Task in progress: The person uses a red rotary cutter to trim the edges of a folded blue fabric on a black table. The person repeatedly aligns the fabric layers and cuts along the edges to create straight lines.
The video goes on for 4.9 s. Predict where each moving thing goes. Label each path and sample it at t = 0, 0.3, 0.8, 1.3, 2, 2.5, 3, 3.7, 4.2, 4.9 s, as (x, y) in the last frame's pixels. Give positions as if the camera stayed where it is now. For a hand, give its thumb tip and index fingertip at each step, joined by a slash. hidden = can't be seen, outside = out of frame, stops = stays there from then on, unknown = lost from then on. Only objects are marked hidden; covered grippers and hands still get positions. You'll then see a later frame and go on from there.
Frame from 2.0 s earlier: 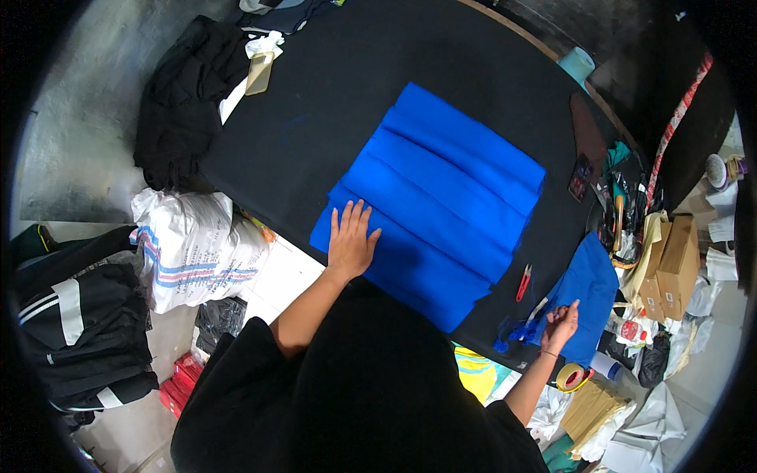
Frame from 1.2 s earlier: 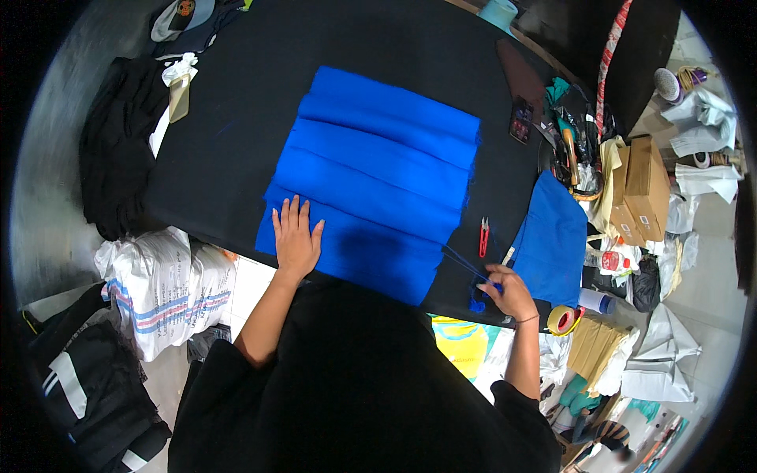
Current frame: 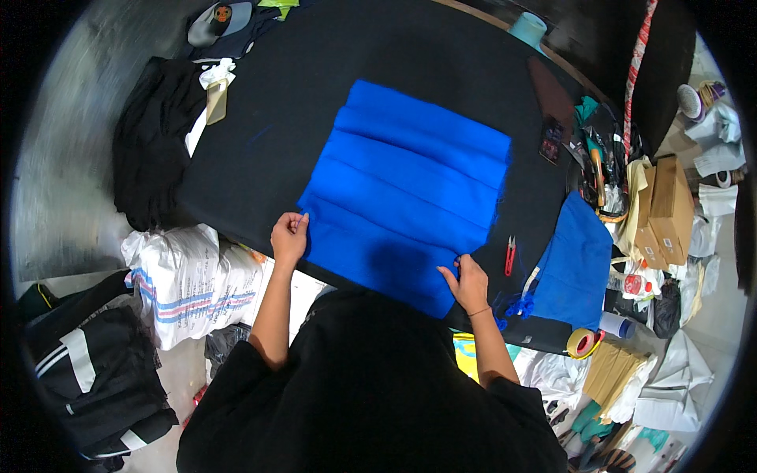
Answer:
left hand: (306, 215)/(302, 221) (306, 217)/(302, 221) (279, 214)/(279, 219) (279, 219)/(280, 225) (313, 220)/(298, 218) (303, 227)/(297, 228) (274, 217)/(270, 222) (356, 229)/(346, 202) stops
right hand: (440, 270)/(459, 265) (440, 269)/(459, 266) (437, 271)/(457, 267) (439, 271)/(460, 268) (495, 254)/(496, 268) (447, 273)/(469, 269) (447, 267)/(461, 271) (515, 260)/(503, 260) (491, 283)/(504, 278) (477, 294)/(490, 284)

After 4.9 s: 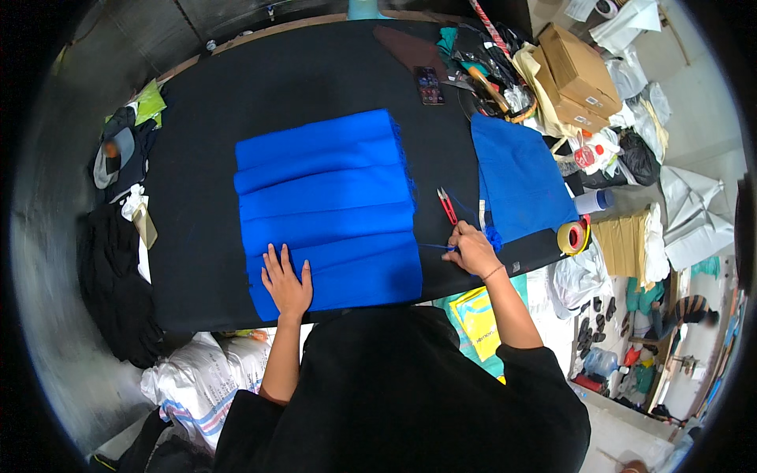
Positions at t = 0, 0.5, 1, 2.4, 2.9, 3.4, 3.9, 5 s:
red thread snips: (447, 207) (447, 207) (447, 207) (441, 204) (425, 238) (422, 232) (423, 229) (420, 224)
left hand: (305, 264)/(282, 245) (304, 264)/(282, 245) (304, 264)/(280, 244) (396, 272)/(393, 260) (398, 259)/(397, 251) (395, 245)/(399, 226) (398, 244)/(400, 215) unknown
right hand: (441, 257)/(448, 241) (525, 214)/(518, 217) (485, 250)/(485, 245) (439, 210)/(447, 203) (415, 242)/(418, 228) (409, 235)/(412, 232) (417, 230)/(423, 226) (415, 225)/(420, 225)

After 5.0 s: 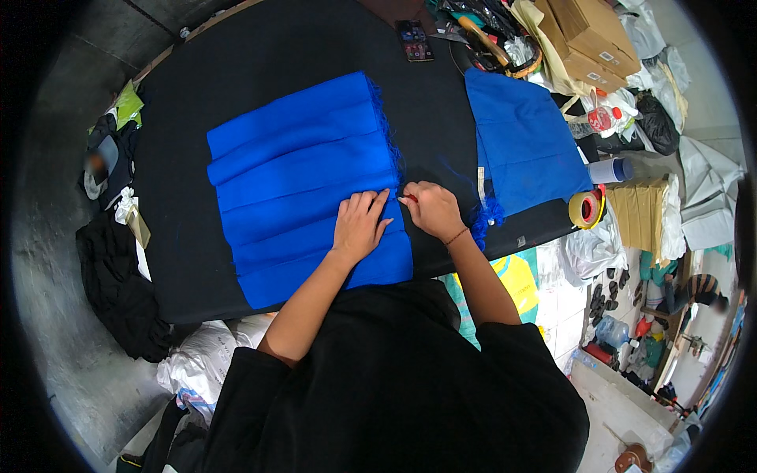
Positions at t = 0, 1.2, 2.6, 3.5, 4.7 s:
red thread snips: (409, 197) (411, 236) (420, 203) (438, 212) (442, 238)
right hand: (405, 199)/(410, 197) (409, 232)/(416, 240) (402, 208)/(413, 212) (411, 218)/(421, 212) (421, 241)/(430, 247)

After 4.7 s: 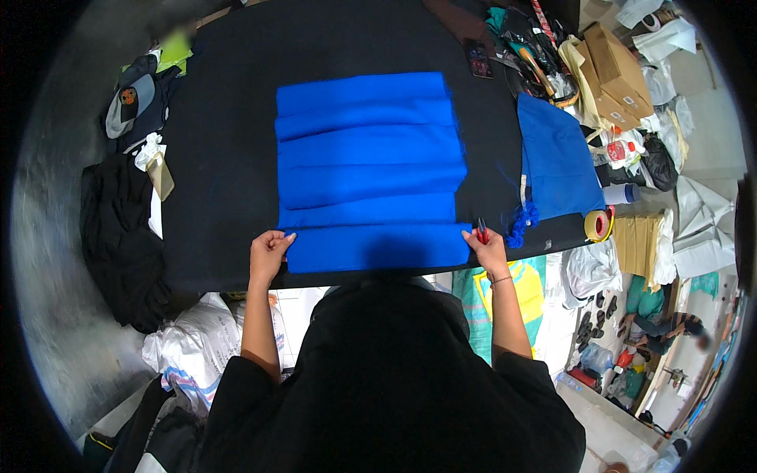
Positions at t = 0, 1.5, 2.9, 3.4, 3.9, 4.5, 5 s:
red thread snips: (483, 233) (492, 197) (474, 218) (500, 191) (464, 181) (484, 232) (477, 215)
left hand: (294, 237)/(288, 238) (288, 201)/(269, 197) (285, 203)/(271, 201) (282, 196)/(274, 199) (286, 190)/(285, 199) (277, 267)/(277, 257) (308, 241)/(297, 231)
right hand: (465, 234)/(472, 240) (474, 202)/(482, 202) (472, 216)/(478, 220) (490, 188)/(500, 186) (449, 176)/(461, 183) (462, 236)/(474, 239) (457, 215)/(469, 219)

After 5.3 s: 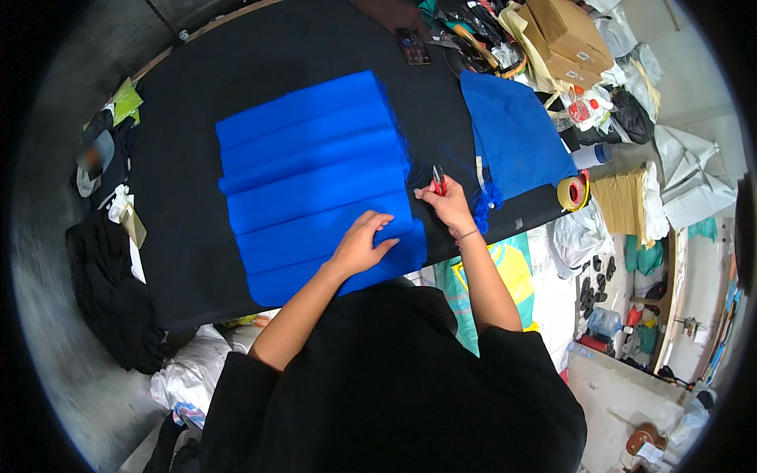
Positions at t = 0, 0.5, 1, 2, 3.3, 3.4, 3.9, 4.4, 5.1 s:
red thread snips: (439, 182) (433, 200) (416, 200) (438, 168) (446, 164) stops
left hand: (395, 241)/(392, 219) (428, 247)/(428, 228) (428, 248)/(428, 230) (422, 211)/(416, 190) (310, 225)/(280, 207) (295, 226)/(259, 214) (297, 223)/(259, 214) (313, 220)/(283, 202) (401, 209)/(395, 176)
right hand: (416, 192)/(429, 193) (428, 205)/(436, 195) (418, 203)/(418, 195) (428, 168)/(434, 164) (415, 191)/(421, 188) (405, 200)/(411, 198) (432, 177)/(428, 181) (435, 172)/(432, 180) (443, 183)/(443, 188)

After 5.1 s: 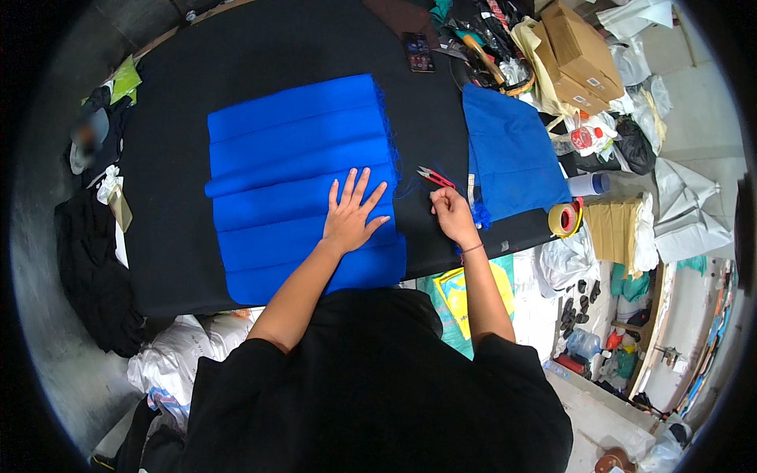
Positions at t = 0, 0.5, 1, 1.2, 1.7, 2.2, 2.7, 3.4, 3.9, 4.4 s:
left hand: (386, 219)/(384, 184) (380, 210)/(394, 193) (385, 202)/(383, 200) (385, 201)/(383, 199) (383, 200)/(381, 199) (385, 200)/(382, 199) (386, 200)/(382, 198) (386, 205)/(389, 196) (376, 266)/(373, 231) (378, 265)/(374, 230)
right hand: (432, 196)/(432, 201) (400, 218)/(406, 206) (389, 210)/(395, 214) (389, 208)/(395, 211) (389, 213)/(392, 211) (385, 207)/(386, 206) (399, 204)/(396, 202) (424, 231)/(434, 227) (412, 242)/(413, 242) (481, 175)/(480, 178)

